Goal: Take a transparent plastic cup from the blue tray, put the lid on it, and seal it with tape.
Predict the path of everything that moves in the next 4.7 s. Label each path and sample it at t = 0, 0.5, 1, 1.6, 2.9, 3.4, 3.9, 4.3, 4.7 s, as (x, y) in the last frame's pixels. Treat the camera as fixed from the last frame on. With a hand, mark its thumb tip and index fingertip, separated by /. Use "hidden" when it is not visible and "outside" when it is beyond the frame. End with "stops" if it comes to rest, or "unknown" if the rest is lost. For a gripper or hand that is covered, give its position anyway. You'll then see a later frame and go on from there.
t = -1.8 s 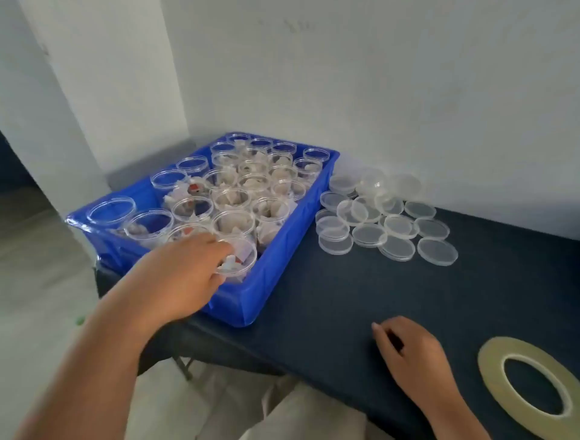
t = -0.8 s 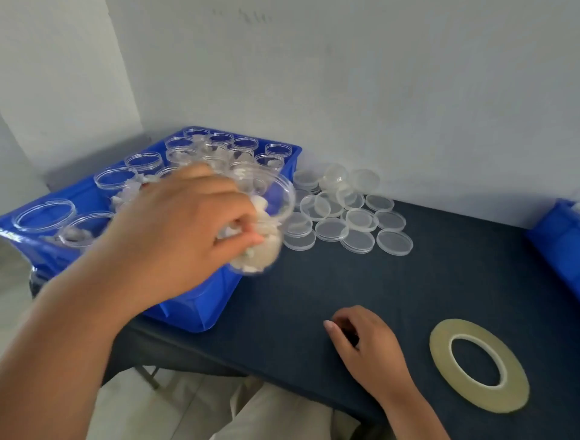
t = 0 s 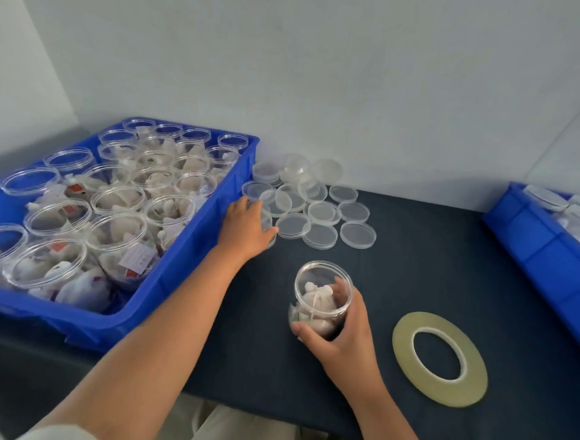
transparent plastic cup with white contents: (320, 301) (320, 302) (326, 309) (324, 323) (334, 315) (338, 310) (332, 312) (332, 305) (330, 312)
round translucent plastic lid: (261, 219) (271, 214) (328, 291) (329, 306) (338, 297) (339, 289) (334, 288) (334, 286) (331, 283)
yellowish tape roll: (440, 357) (440, 357) (440, 357) (440, 357) (440, 357) (440, 357) (440, 357) (434, 353) (420, 351)
left hand: (275, 229)/(257, 204) (287, 209)/(281, 224) (355, 333)/(356, 271) (355, 325)/(359, 319) (362, 315)/(356, 286) (372, 308)/(344, 261) (358, 319)/(342, 250) (359, 325)/(342, 253) (380, 335)/(364, 300)
right hand: (294, 333)/(329, 282) (292, 329)/(331, 280) (288, 330)/(321, 280) (297, 334)/(314, 294) (296, 329)/(330, 286) (311, 321)/(340, 295) (338, 360)/(368, 297) (402, 368)/(435, 376) (434, 377)/(437, 377)

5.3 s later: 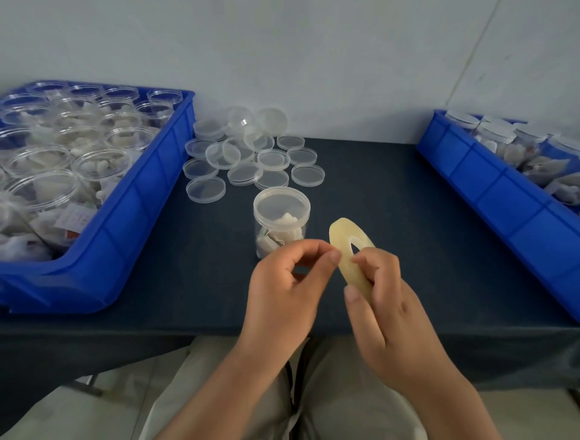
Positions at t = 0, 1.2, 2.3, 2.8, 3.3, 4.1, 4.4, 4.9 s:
transparent plastic cup with white contents: (281, 228) (281, 228) (315, 269) (307, 277) (292, 302) (297, 308) (299, 302) (282, 291)
round translucent plastic lid: (281, 207) (281, 207) (326, 241) (317, 243) (312, 262) (318, 265) (314, 261) (292, 251)
yellowish tape roll: (356, 258) (346, 275) (371, 280) (369, 290) (369, 284) (374, 291) (370, 289) (344, 284)
left hand: (336, 252)/(341, 253) (322, 269)/(322, 270) (355, 284)/(318, 209) (333, 265)/(310, 218) (300, 254)/(296, 237) (300, 251)/(318, 253) (336, 280)/(307, 236) (318, 252)/(285, 213)
right hand: (351, 293)/(350, 270) (339, 282)/(317, 278) (355, 280)/(349, 295) (351, 285)/(335, 275) (354, 284)/(341, 263) (358, 286)/(337, 261) (349, 282)/(336, 255) (333, 280)/(331, 244)

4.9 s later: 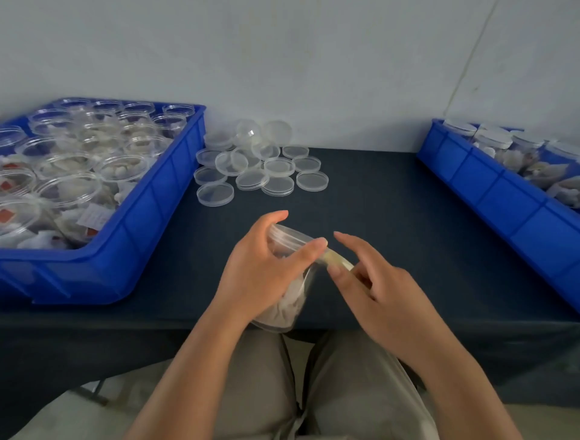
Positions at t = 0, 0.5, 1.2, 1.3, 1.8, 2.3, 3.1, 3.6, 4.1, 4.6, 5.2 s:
transparent plastic cup with white contents: (288, 280) (289, 291) (306, 275) (301, 273) (288, 288) (298, 279) (286, 285) (299, 279) (291, 270) (298, 276) (302, 267)
round translucent plastic lid: (297, 242) (309, 251) (318, 239) (312, 235) (304, 246) (315, 239) (297, 245) (310, 242) (298, 234) (310, 244) (311, 251)
yellowish tape roll: (347, 270) (351, 264) (361, 270) (360, 263) (360, 267) (362, 261) (364, 266) (359, 268) (354, 266) (362, 256) (353, 252)
left hand: (322, 239)/(291, 208) (298, 230)/(311, 249) (351, 245)/(312, 207) (337, 233)/(307, 206) (296, 223)/(299, 224) (291, 218)/(304, 212) (299, 242)/(294, 218) (295, 243)/(293, 214) (310, 253)/(287, 202) (327, 274)/(305, 232) (335, 281)/(304, 239)
right hand: (336, 266)/(334, 235) (338, 264)/(326, 244) (346, 257)/(335, 249) (342, 264)/(341, 237) (351, 267)/(340, 243) (345, 260)/(334, 238) (351, 272)/(343, 243) (344, 263)/(339, 235) (342, 269)/(342, 251) (349, 268)/(333, 260) (338, 257)/(333, 265)

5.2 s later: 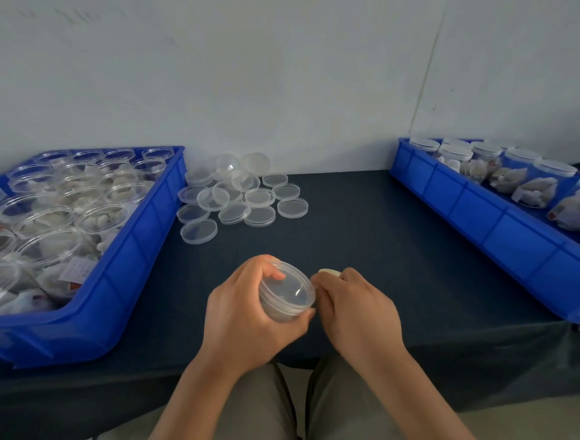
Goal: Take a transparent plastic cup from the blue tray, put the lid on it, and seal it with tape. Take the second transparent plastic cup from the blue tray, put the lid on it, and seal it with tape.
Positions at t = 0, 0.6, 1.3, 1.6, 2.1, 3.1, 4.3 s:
transparent plastic cup with white contents: (282, 302) (273, 334) (281, 362) (294, 360) (351, 297) (530, 216) hidden
round translucent plastic lid: (287, 287) (262, 283) (280, 302) (292, 303) (364, 261) (534, 204) hidden
left hand: (314, 312)/(280, 275) (279, 296)/(265, 280) (272, 296)/(284, 282) (295, 304)/(291, 266) (281, 278)/(277, 239) (286, 326)/(292, 292) (71, 267)/(52, 268)
right hand: (319, 286)/(315, 293) (302, 296)/(303, 278) (313, 298)/(288, 289) (320, 301)/(296, 286) (357, 300)/(366, 235) (516, 191)/(530, 206) (220, 336)/(243, 349)

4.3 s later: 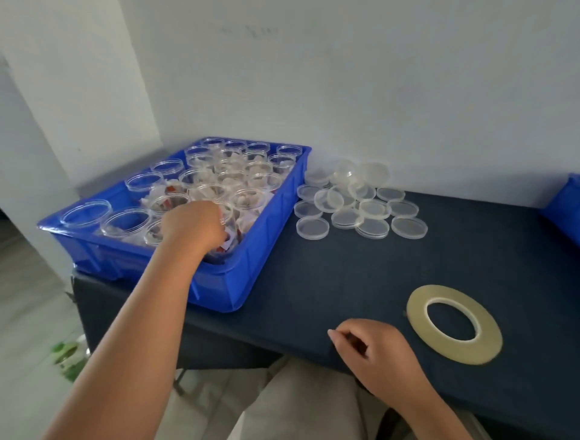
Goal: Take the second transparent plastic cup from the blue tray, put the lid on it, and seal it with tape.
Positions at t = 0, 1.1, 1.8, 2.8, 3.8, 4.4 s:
transparent plastic cup with white contents and label: (220, 236) (382, 292) (388, 291) (390, 293) (384, 311) (397, 304)
round translucent plastic lid: (313, 228) (313, 228) (329, 239) (384, 254) (396, 286) (400, 286)
left hand: (223, 233)/(211, 230) (356, 240)/(361, 239) (340, 236)/(323, 240) (411, 263)/(406, 227) (420, 303)/(420, 299) (438, 305)/(413, 288)
right hand: (333, 333)/(349, 354) (351, 310)/(385, 273) (350, 308)/(387, 270) (345, 310)/(382, 266) (346, 316)/(364, 281) (350, 321)/(365, 282)

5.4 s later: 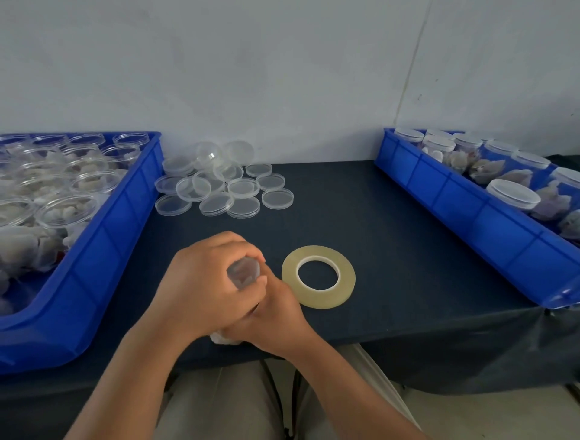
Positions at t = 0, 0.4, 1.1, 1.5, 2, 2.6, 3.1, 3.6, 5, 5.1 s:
yellowish tape roll: (318, 276) (318, 276) (315, 276) (318, 280) (321, 286) (314, 306) (308, 303) (339, 289) (298, 258) (297, 257)
transparent plastic cup with white contents and label: (237, 298) (242, 287) (229, 286) (228, 282) (228, 282) (228, 282) (228, 282) (228, 282) (234, 276) (235, 276)
round translucent plastic lid: (237, 270) (240, 267) (231, 258) (228, 258) (228, 258) (228, 258) (228, 258) (228, 258) (235, 251) (234, 251)
left hand: (263, 277)/(263, 263) (280, 267)/(250, 241) (266, 269)/(256, 239) (274, 274)/(257, 242) (275, 271)/(278, 267) (294, 288)/(288, 288) (296, 299)/(291, 299) (257, 284)/(259, 287) (227, 281)/(226, 280) (228, 279)/(223, 281)
right hand: (216, 317)/(229, 268) (216, 312)/(227, 267) (293, 299)/(304, 262) (314, 295)/(324, 296) (299, 315)/(318, 311) (307, 317)/(294, 281) (302, 316)/(295, 271) (320, 300)/(306, 295) (273, 268)/(267, 234) (274, 266)/(268, 233)

